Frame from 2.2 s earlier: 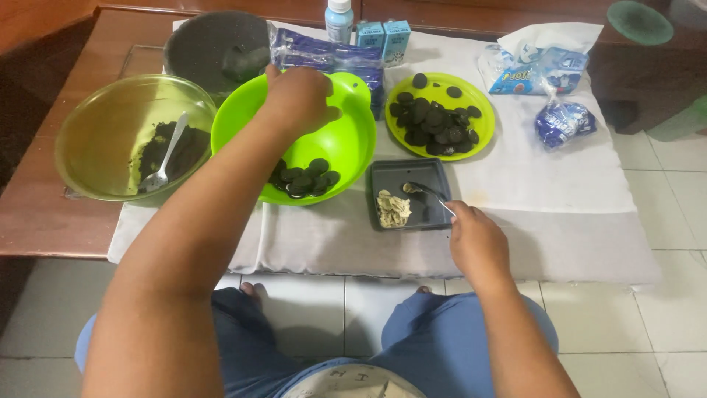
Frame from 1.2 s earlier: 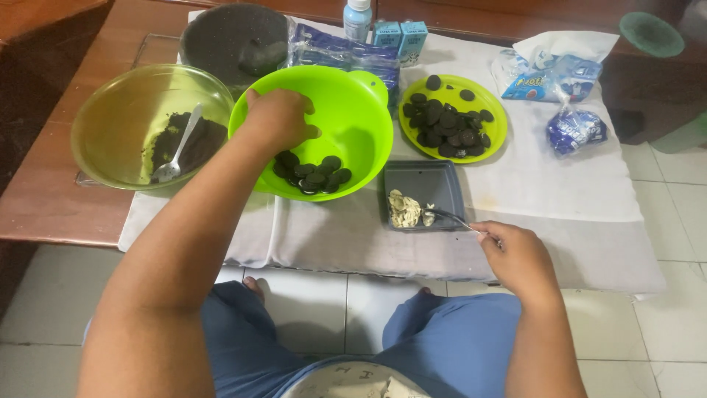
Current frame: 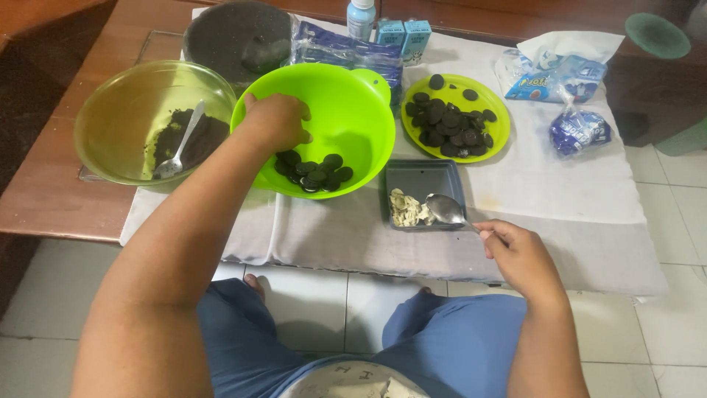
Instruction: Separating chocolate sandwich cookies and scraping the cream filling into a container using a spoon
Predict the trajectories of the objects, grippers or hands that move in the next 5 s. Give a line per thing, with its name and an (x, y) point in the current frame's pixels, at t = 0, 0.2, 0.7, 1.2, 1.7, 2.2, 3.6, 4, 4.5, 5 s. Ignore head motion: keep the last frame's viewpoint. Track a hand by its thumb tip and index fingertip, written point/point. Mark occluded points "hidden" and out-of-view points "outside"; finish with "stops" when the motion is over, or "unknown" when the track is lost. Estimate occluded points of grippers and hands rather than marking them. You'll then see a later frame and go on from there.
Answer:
metal spoon: (457, 217) (461, 212) (454, 205) (480, 192) (487, 190) (527, 147) (528, 94) (496, 97) (447, 200) (451, 204)
chocolate sandwich cookie: hidden hidden hidden hidden (299, 175) (460, 153) (445, 173) (432, 177) (427, 180) (435, 189)
left hand: (304, 136)/(304, 122) (305, 137)/(304, 123) (297, 136)/(297, 122) (301, 160)/(304, 147) (299, 175)/(302, 164) (461, 158)/(458, 142) (444, 172)/(445, 164) (431, 181)/(431, 169) (432, 194)/(423, 169) (434, 200)/(427, 175)
right hand: (487, 238)/(475, 231) (490, 236)/(480, 227) (481, 229)/(470, 221) (485, 225)/(476, 217) (487, 223)/(474, 218) (485, 177)/(487, 162) (501, 125)/(501, 126) (504, 121)/(492, 126) (467, 235)/(451, 235) (466, 238)/(451, 237)

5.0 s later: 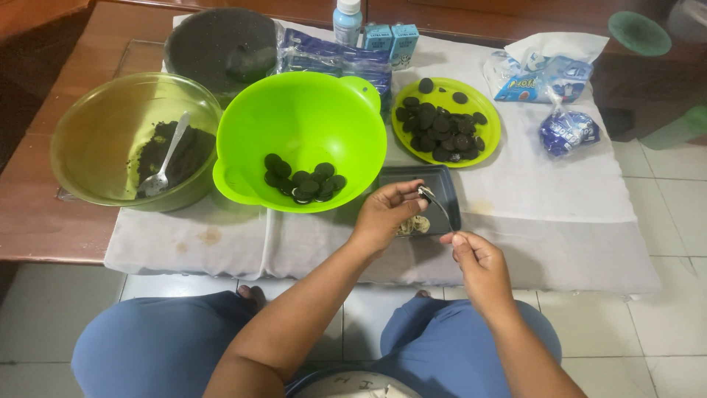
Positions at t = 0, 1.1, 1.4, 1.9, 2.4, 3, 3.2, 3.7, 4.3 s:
metal spoon: (441, 208) (451, 204) (487, 197) (507, 192) (487, 197) (484, 197) (488, 191) (508, 167) (469, 178)
chocolate sandwich cookie: (424, 193) (440, 214) (445, 192) hidden hidden hidden hidden hidden hidden
chocolate sandwich cookie: hidden hidden hidden hidden hidden hidden (320, 142) (461, 184) (451, 187)
left hand: (424, 205)/(416, 179) (436, 221)/(435, 190) (445, 190)/(438, 166) (472, 127)/(461, 96) (304, 139)/(303, 136) (304, 133)/(322, 110) (319, 142)/(318, 134) (453, 188)/(449, 172) (454, 200)/(446, 180)
right hand: (457, 242)/(442, 241) (466, 234)/(453, 234) (491, 225)/(473, 224) (507, 223)/(489, 219) (493, 227)/(475, 224) (491, 226)/(473, 224) (488, 218)/(470, 217) (472, 197)/(475, 185) (455, 205)/(459, 195)

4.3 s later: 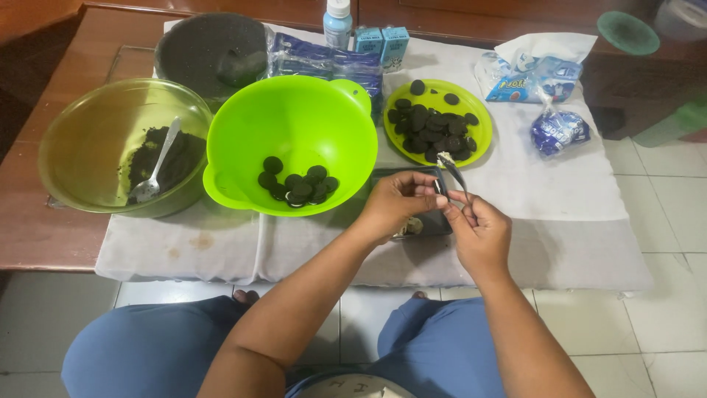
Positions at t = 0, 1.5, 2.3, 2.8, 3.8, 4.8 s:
metal spoon: (457, 179) (539, 158) (449, 178) (415, 216) (425, 212) (433, 209)
chocolate sandwich cookie: (440, 188) (492, 171) (422, 203) (398, 196) (416, 213) (422, 221)
left hand: (443, 201)/(435, 181) (439, 120)/(427, 99) (423, 222)/(419, 191) (406, 213)/(396, 186) (416, 230)/(407, 193) (423, 232)/(419, 216)
right hand: (444, 206)/(448, 196) (502, 181)/(498, 179) (441, 204)/(429, 211) (434, 244)/(420, 247) (439, 237)/(424, 243) (447, 231)/(436, 244)

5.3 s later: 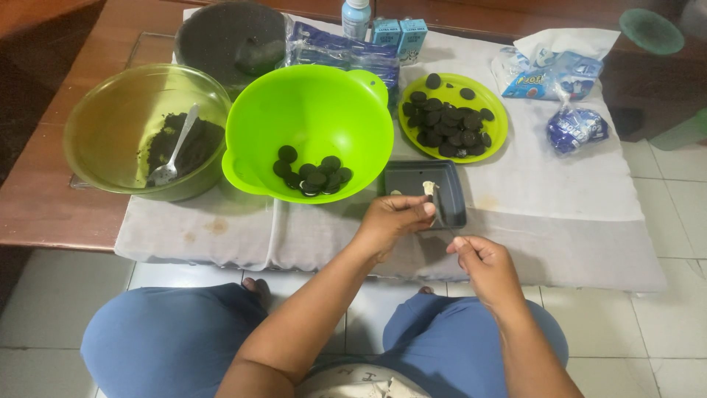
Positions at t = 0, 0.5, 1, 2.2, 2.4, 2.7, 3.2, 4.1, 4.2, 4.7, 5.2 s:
metal spoon: (440, 212) (455, 216) (458, 218) (502, 189) (483, 192) (482, 192) (471, 190) (510, 155) (514, 156) (465, 180) (514, 170)
chocolate sandwich cookie: (429, 202) (412, 210) (412, 205) hidden hidden hidden hidden hidden hidden hidden hidden
chocolate sandwich cookie: hidden hidden hidden hidden hidden hidden hidden (447, 160) (460, 184) (459, 191) (472, 187)
left hand: (432, 209)/(427, 198) (414, 223)/(414, 200) (416, 220)/(414, 198) (418, 132)/(449, 127) (419, 155)/(449, 139) (411, 163)/(445, 140) (302, 131)/(305, 134) (440, 173)/(442, 150) (457, 194)/(456, 175) (457, 197)/(452, 186) (455, 198)/(455, 187)
right hand: (458, 241)/(448, 250) (474, 242)/(469, 239) (479, 243)/(476, 238) (509, 217)/(489, 216) (492, 218)/(474, 220) (494, 221)/(477, 223) (480, 229)/(466, 221) (501, 188)/(487, 183) (492, 190)/(484, 182) (459, 208)/(461, 196) (488, 194)/(486, 189)

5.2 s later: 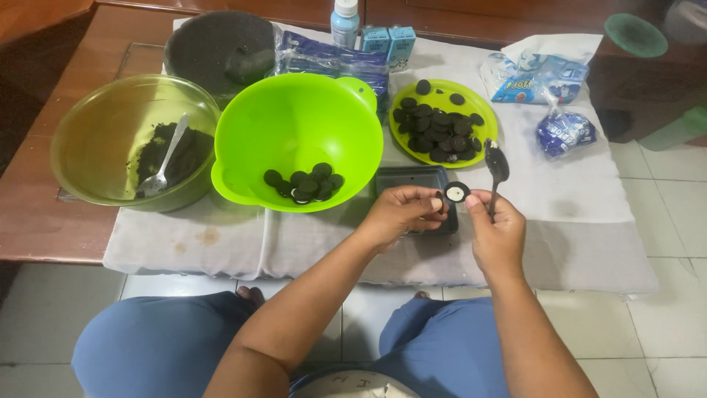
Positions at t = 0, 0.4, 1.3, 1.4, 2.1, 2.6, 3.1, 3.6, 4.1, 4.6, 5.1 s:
metal spoon: (496, 175) (546, 159) (483, 170) (474, 174) (431, 217) (432, 211) (433, 211) (436, 206) (499, 190) (504, 189) (490, 190)
chocolate sandwich cookie: (456, 192) (493, 177) (447, 200) (440, 204) (408, 197) (416, 206) (415, 202) (425, 215) (428, 128) hidden hidden
left hand: (439, 204)/(440, 193) (453, 158)/(444, 131) (446, 223)/(446, 182) (442, 227)/(440, 187) (417, 212)/(404, 186) (420, 219)/(411, 194) (421, 215)/(411, 191) (425, 233)/(419, 196) (435, 135)/(424, 119) (453, 136)/(444, 121) (306, 143)/(306, 138)
right hand: (472, 199)/(469, 194) (506, 185)/(504, 182) (460, 203)/(459, 206) (453, 207)/(452, 209) (449, 243)/(436, 243) (447, 240)/(432, 240) (448, 239)/(434, 239) (452, 234)/(439, 235) (500, 220)/(481, 216) (505, 219)/(486, 216) (494, 219)/(475, 217)

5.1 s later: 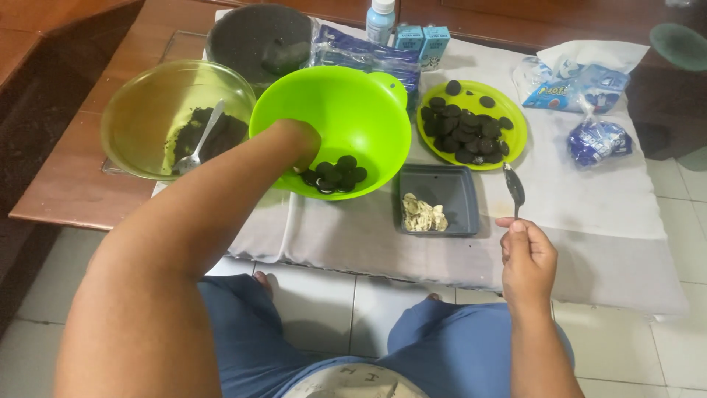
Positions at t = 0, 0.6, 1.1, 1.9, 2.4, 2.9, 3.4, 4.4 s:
metal spoon: (516, 193) (529, 174) (500, 164) (537, 156) (515, 153) (510, 178) stops
chocolate sandwich cookie: hidden (388, 129) (471, 185) (467, 188) (466, 186) (464, 158) stops
chocolate cookie half: hidden hidden hidden (494, 183) (479, 182) hidden hidden hidden
left hand: (332, 135)/(332, 130) (387, 149)/(389, 129) (472, 187)/(467, 178) (464, 186)/(468, 180) (466, 189)/(466, 178) (464, 176)/(458, 161) stops
right hand: (518, 223)/(498, 220) (526, 201)/(504, 201) (476, 197)/(482, 186) (505, 188)/(504, 186) (513, 182)/(494, 185) (528, 198)/(526, 196) (528, 196)/(529, 197) (533, 196)/(532, 197)

